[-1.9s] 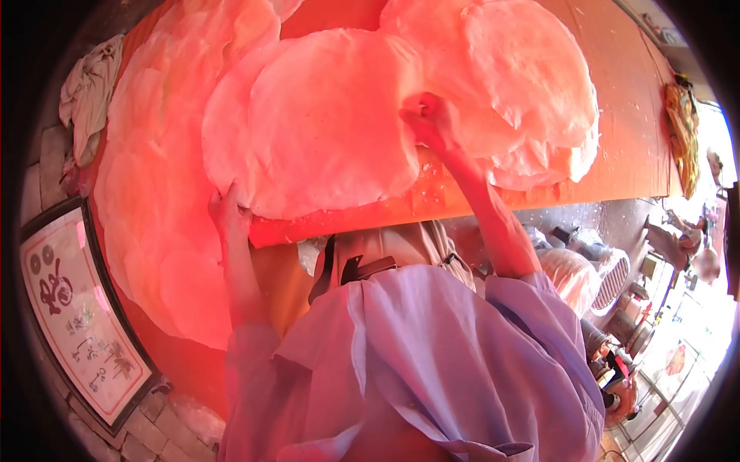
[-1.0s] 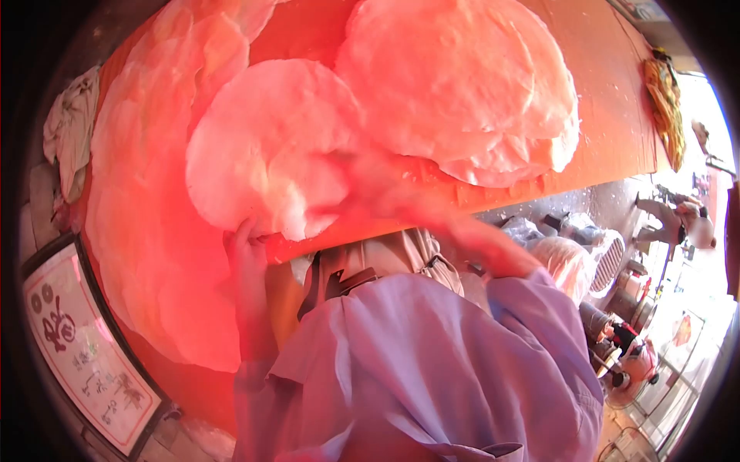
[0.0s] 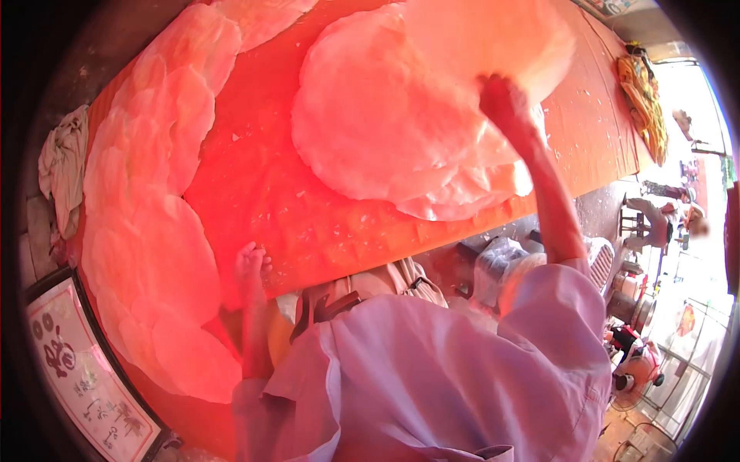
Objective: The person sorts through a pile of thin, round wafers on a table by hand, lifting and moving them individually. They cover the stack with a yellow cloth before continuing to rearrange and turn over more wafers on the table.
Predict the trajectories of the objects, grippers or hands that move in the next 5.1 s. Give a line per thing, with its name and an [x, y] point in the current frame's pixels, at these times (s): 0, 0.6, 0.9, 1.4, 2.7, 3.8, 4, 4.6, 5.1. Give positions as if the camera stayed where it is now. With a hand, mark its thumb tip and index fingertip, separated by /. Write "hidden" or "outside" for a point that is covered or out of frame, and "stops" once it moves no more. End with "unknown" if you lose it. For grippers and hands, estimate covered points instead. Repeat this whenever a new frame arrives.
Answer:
thin round wafer: [168, 256] [168, 256] [168, 256] [176, 271] [345, 149] hidden hidden hidden hidden
thin round wafer: [194, 358] [194, 358] [194, 358] [190, 364] [204, 248] [400, 132] hidden hidden hidden
thin round wafer: hidden hidden hidden hidden hidden [208, 187] [321, 48] [383, 113] [383, 113]
left hand: [256, 252]/[253, 243] [263, 264]/[257, 254] [223, 341]/[209, 337] [183, 321]/[163, 327] [229, 288]/[211, 254] [178, 139]/[170, 98] [443, 98]/[458, 73] [244, 261]/[234, 246] [150, 324]/[136, 324]
right hand: [488, 87]/[482, 76] [361, 173]/[354, 163] [223, 290]/[221, 281] [187, 248]/[191, 241] [279, 201]/[272, 211] [527, 181]/[543, 183] [515, 201]/[529, 195] [300, 259]/[298, 246] [279, 249]/[284, 240]

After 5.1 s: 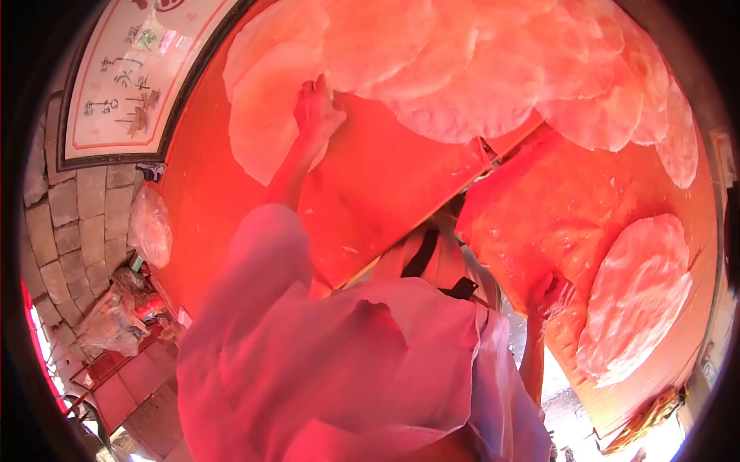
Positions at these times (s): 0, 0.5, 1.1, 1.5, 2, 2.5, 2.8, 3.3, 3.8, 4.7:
thin round wafer: [277, 118] [213, 88] [278, 47] [328, 49] [342, 52] [340, 39] [446, 105] [527, 122] [646, 299] [635, 285]
bunch of thin round wafers: [387, 40] [387, 40] [387, 40] [387, 40] [442, 56] [448, 52] [504, 113] [552, 177] [647, 345] [650, 302]
left hand: [337, 101]/[322, 79] [189, 46]/[181, 42] [319, 51]/[311, 37] [378, 58]/[379, 33] [391, 88]/[399, 59] [359, 70]/[374, 45] [469, 190]/[483, 173] [588, 225]/[594, 168] [631, 376]/[655, 360] [513, 68]/[508, 50]
right hand: [550, 272]/[555, 271] [551, 270]/[555, 273] [554, 270]/[557, 274] [555, 270]/[556, 274] [556, 272]/[557, 275] [554, 258]/[551, 262] [520, 159]/[498, 152] [596, 214]/[576, 189] [639, 398]/[645, 376] [564, 292]/[565, 296]

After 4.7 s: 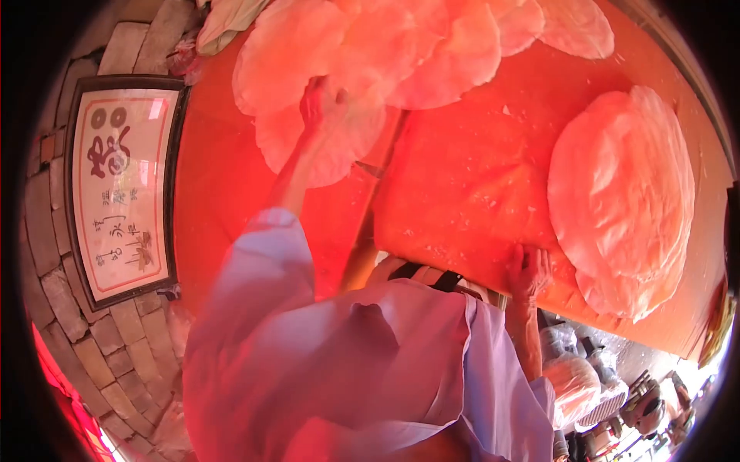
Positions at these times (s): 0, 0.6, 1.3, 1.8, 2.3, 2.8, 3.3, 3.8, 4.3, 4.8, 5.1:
thin round wafer: [324, 125] [324, 125] [324, 125] [324, 125] [460, 143] [517, 169] [649, 233] stops
thin round wafer: [289, 55] [279, 44] [289, 48] [298, 26] [400, 158] [401, 146] [487, 186] [536, 212] [673, 236] [696, 239] [676, 261]
left hand: [343, 90]/[332, 80] [295, 46]/[290, 43] [335, 44]/[324, 35] [280, 13]/[281, 0] [405, 219]/[423, 207] [401, 233]/[419, 218] [472, 237]/[489, 220] [553, 292]/[567, 256] [501, 223]/[504, 204] [472, 192]/[472, 178] [472, 193]/[473, 178]
right hand: [520, 249]/[524, 252] [520, 243]/[523, 247] [522, 243]/[524, 246] [522, 243]/[525, 246] [531, 175]/[502, 167] [566, 198]/[569, 174] [637, 262]/[632, 260] [556, 230]/[551, 204] [672, 304]/[676, 298] [723, 291]/[721, 287] [692, 311]/[690, 307]

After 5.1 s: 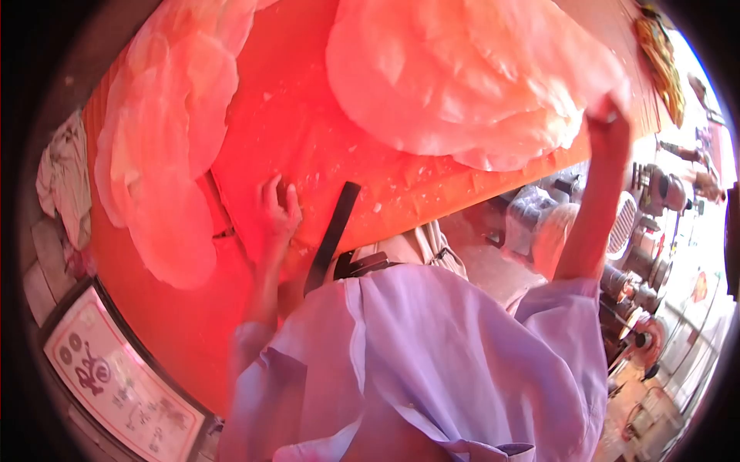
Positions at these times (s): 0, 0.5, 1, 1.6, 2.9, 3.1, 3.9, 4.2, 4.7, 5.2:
thin round wafer: [555, 58] [482, 55] [482, 55] [482, 55] [482, 55] [482, 55] hidden hidden hidden hidden
thin round wafer: [171, 229] [171, 229] [171, 229] [157, 240] [416, 56] [416, 56] hidden hidden hidden hidden
thin round wafer: hidden hidden hidden hidden [230, 165] [241, 152] [382, 51] [382, 51] hidden hidden
thin round wafer: hidden hidden hidden hidden [196, 91] [196, 91] [196, 91] [188, 105] [346, 36] [438, 56]
thin round wafer: hidden hidden hidden hidden [124, 158] [124, 158] [137, 167] [133, 162] [149, 149] [282, 155]
left hand: [290, 186]/[279, 176] [327, 297]/[327, 288] [231, 246]/[219, 239] [179, 227]/[177, 210] [283, 193]/[286, 186] [296, 198]/[297, 175] [188, 134]/[170, 122] [156, 150]/[148, 139] [165, 209]/[162, 192] [305, 220]/[318, 199]
right hand: [613, 91]/[608, 88] [448, 119]/[453, 122] [309, 168]/[301, 143] [278, 165]/[286, 150] [293, 136]/[302, 130] [281, 134]/[272, 115] [330, 93]/[330, 91] [209, 106]/[219, 114] outside [375, 137]/[366, 153]

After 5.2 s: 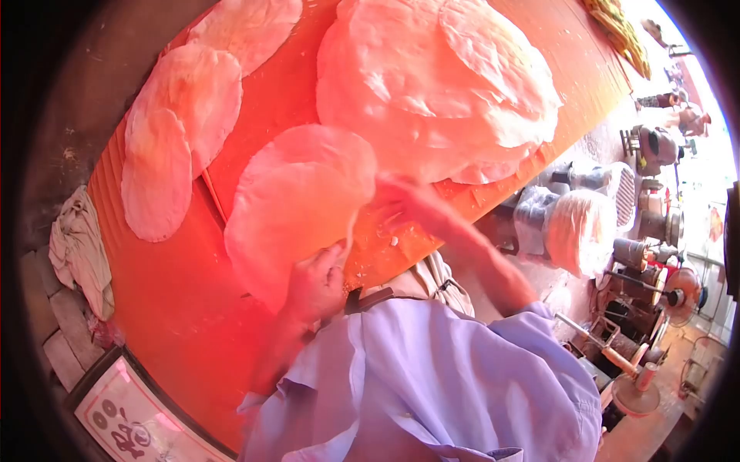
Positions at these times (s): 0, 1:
thin round wafer: [301, 208] [446, 85]
thin round wafer: [156, 173] [207, 109]
left hand: [333, 262]/[341, 242] outside
right hand: [380, 176]/[375, 193] [489, 127]/[509, 104]

